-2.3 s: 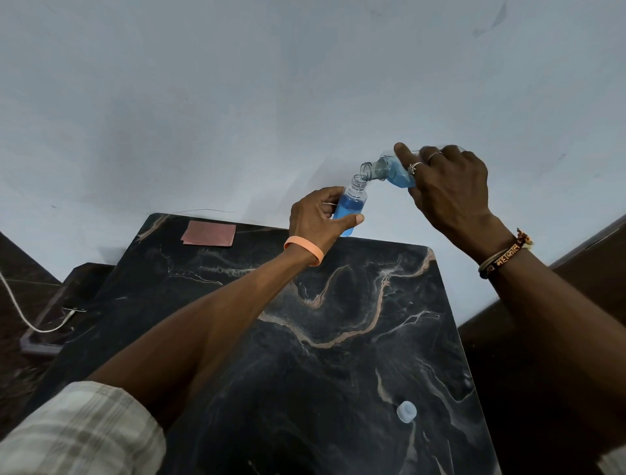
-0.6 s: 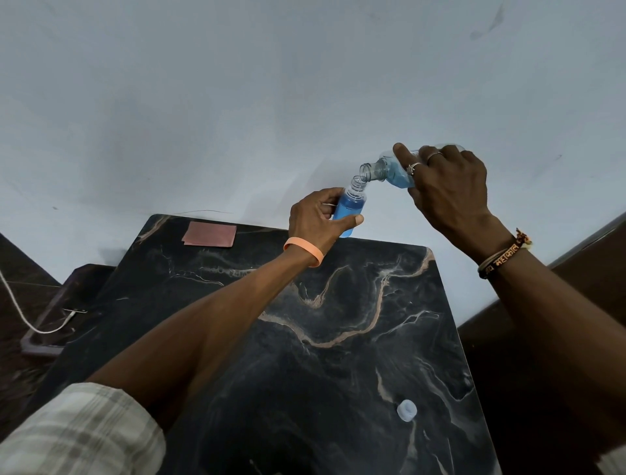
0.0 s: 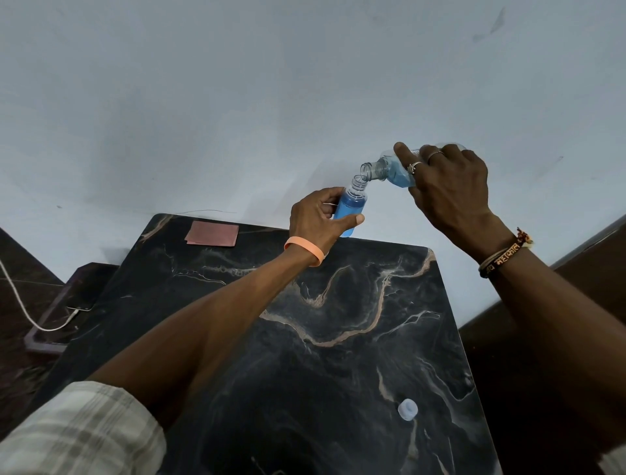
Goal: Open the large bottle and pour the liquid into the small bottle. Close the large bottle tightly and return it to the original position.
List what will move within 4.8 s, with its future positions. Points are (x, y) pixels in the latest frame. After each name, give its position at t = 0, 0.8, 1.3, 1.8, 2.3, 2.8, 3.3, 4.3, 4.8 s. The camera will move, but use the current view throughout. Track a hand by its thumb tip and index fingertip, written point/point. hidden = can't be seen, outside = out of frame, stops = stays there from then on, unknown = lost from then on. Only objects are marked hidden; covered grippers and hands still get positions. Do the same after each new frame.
large clear Listerine bottle: (398, 171) (397, 173) (397, 173) (397, 184) (376, 223) (353, 251) (341, 291) (347, 291) (386, 304)
small clear plastic bottle: (350, 206) (350, 207) (349, 208) (347, 211) (333, 233) (324, 260) (313, 294) (301, 315) (301, 315)
left hand: (359, 213)/(343, 193) (360, 214)/(343, 194) (359, 214)/(341, 193) (357, 219)/(341, 199) (343, 245)/(329, 222) (334, 273)/(320, 250) (321, 311)/(311, 286) (302, 297)/(292, 262) (367, 313)/(382, 289)
right hand: (422, 172)/(406, 138) (420, 173)/(404, 139) (419, 173)/(404, 141) (408, 192)/(400, 158) (372, 230)/(377, 200) (347, 265)/(358, 253) (336, 306)/(341, 288) (341, 301)/(348, 285) (378, 309)/(390, 300)

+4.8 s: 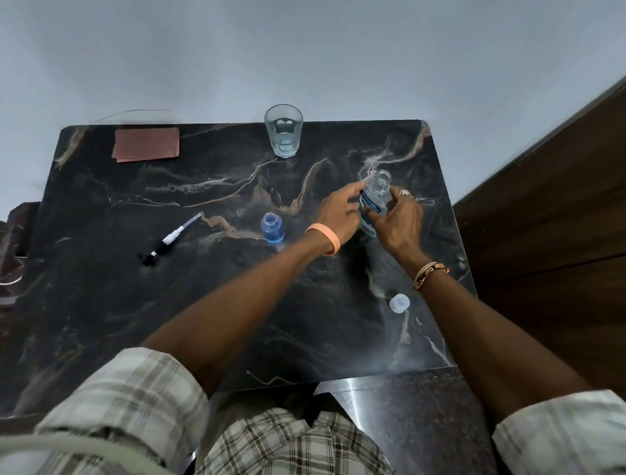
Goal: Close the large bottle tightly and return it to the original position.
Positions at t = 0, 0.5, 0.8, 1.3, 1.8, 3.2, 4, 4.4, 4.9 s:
large clear Listerine bottle: (373, 201) (376, 217) (376, 217) (376, 217) (376, 217) (375, 226) stops
translucent white bottle cap: (399, 303) (399, 303) (399, 303) (407, 286) (406, 183) (383, 202) stops
left hand: (350, 216)/(366, 184) (351, 252)/(363, 229) (374, 295)/(386, 280) (387, 293)/(404, 280) (381, 195)/(403, 177) (390, 219)/(384, 198) (392, 218)/(390, 204) (390, 216)/(384, 206) (399, 220)/(389, 201)
right hand: (364, 208)/(377, 195) (378, 248)/(410, 207) (410, 294)/(417, 265) (402, 293)/(406, 274) (407, 190)/(408, 164) (387, 207)/(389, 193) (389, 202)/(394, 186) (391, 204)/(391, 186) (395, 203)/(393, 189)

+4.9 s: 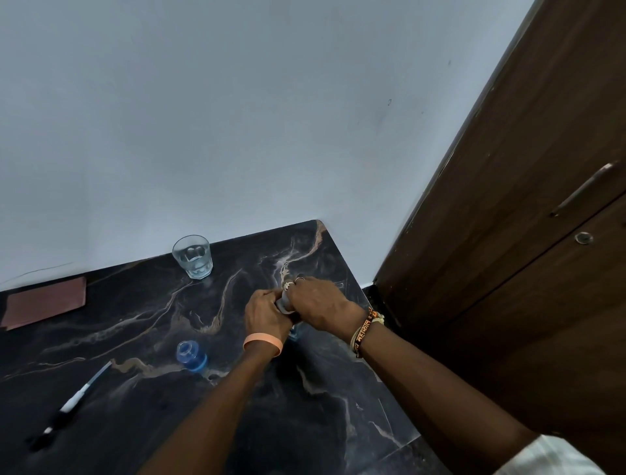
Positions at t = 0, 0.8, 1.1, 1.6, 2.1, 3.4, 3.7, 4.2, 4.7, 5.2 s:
left hand: (303, 313)/(291, 299) (290, 309)/(289, 301) (290, 307)/(287, 298) (298, 313)/(286, 295) stops
right hand: (294, 301)/(291, 288) (291, 298)/(288, 281) (290, 296)/(287, 281) (293, 298)/(291, 284) (291, 294)/(291, 283) (286, 294)/(291, 286) (287, 292)/(291, 283) (281, 294)/(293, 290) (285, 293)/(294, 288) (287, 294)/(294, 283)

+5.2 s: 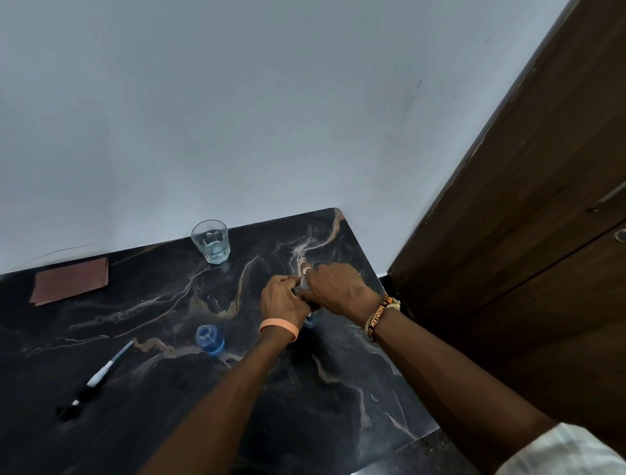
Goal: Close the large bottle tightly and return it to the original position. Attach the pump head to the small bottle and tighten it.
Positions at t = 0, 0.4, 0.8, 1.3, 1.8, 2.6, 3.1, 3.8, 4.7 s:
large clear Listerine bottle: (309, 317) (311, 318) (310, 318) (308, 305) (304, 301) stops
black and white pump head: (94, 381) (94, 381) (94, 381) (94, 381) (94, 381) (96, 372) (90, 366) (169, 266) (218, 310)
left hand: (320, 303)/(305, 285) (325, 304)/(309, 292) (323, 305)/(309, 290) (320, 312)/(306, 281) (255, 301)/(234, 274) (57, 399)/(68, 385) (68, 398)/(79, 379) (159, 305)/(162, 287) (219, 349)/(198, 332)
right hand: (306, 283)/(313, 273) (295, 291)/(315, 278) (295, 292)/(308, 273) (294, 299)/(311, 277) (273, 263)/(297, 233) (82, 388)/(91, 381) (83, 379)/(100, 365) (174, 282)/(187, 267) (221, 316)/(218, 303)

